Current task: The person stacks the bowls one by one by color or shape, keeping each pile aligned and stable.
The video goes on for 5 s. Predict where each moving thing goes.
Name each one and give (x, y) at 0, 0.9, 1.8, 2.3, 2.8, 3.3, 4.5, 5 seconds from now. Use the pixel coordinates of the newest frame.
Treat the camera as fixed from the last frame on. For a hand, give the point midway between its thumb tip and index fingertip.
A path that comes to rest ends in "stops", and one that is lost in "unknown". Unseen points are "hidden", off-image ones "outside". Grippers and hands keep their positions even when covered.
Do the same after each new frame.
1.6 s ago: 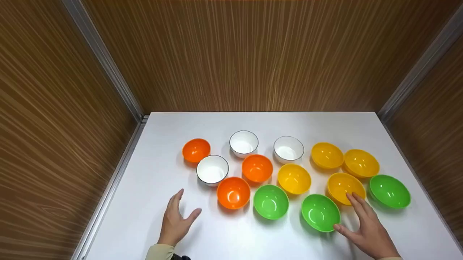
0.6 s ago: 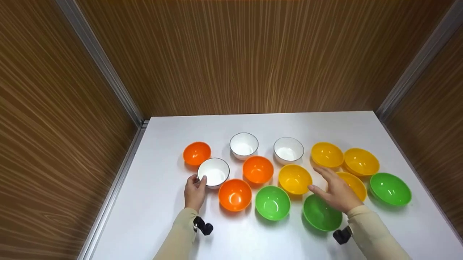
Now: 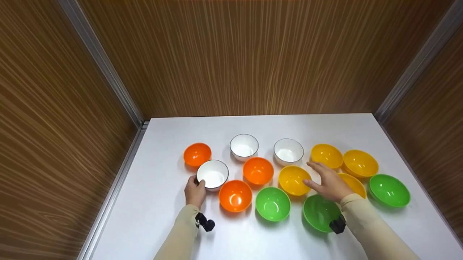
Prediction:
white bowl with dark rim: (213, 175) (199, 187) (199, 188) (198, 191) stops
left hand: (205, 176) (192, 187) (200, 191) stops
right hand: (309, 170) (306, 160) (292, 145) (293, 149) (294, 149) (291, 149) stops

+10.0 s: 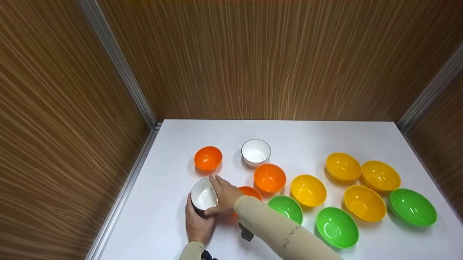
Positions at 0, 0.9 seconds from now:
right hand: (211, 190) (261, 146)

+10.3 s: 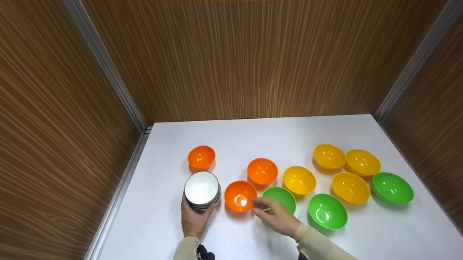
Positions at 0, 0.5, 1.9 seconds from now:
left hand: (204, 194) (204, 195) (249, 193)
right hand: (256, 202) (269, 203) (278, 167)

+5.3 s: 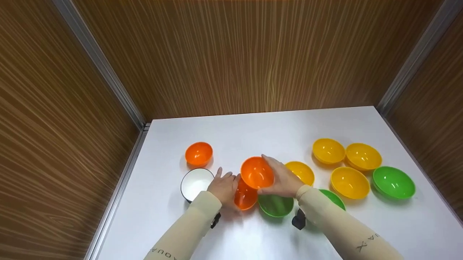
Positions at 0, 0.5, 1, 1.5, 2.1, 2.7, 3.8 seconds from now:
orange plastic bowl: (257, 173) (249, 179) (241, 188) (240, 192) stops
orange plastic bowl: (245, 196) (238, 199) (240, 207) hidden hidden hidden hidden
left hand: (246, 191) (236, 183) (240, 186) (240, 189) (240, 190) (240, 192) (194, 153)
right hand: (263, 171) (255, 177) (247, 184) (245, 188) (247, 190) (252, 192) (251, 193)

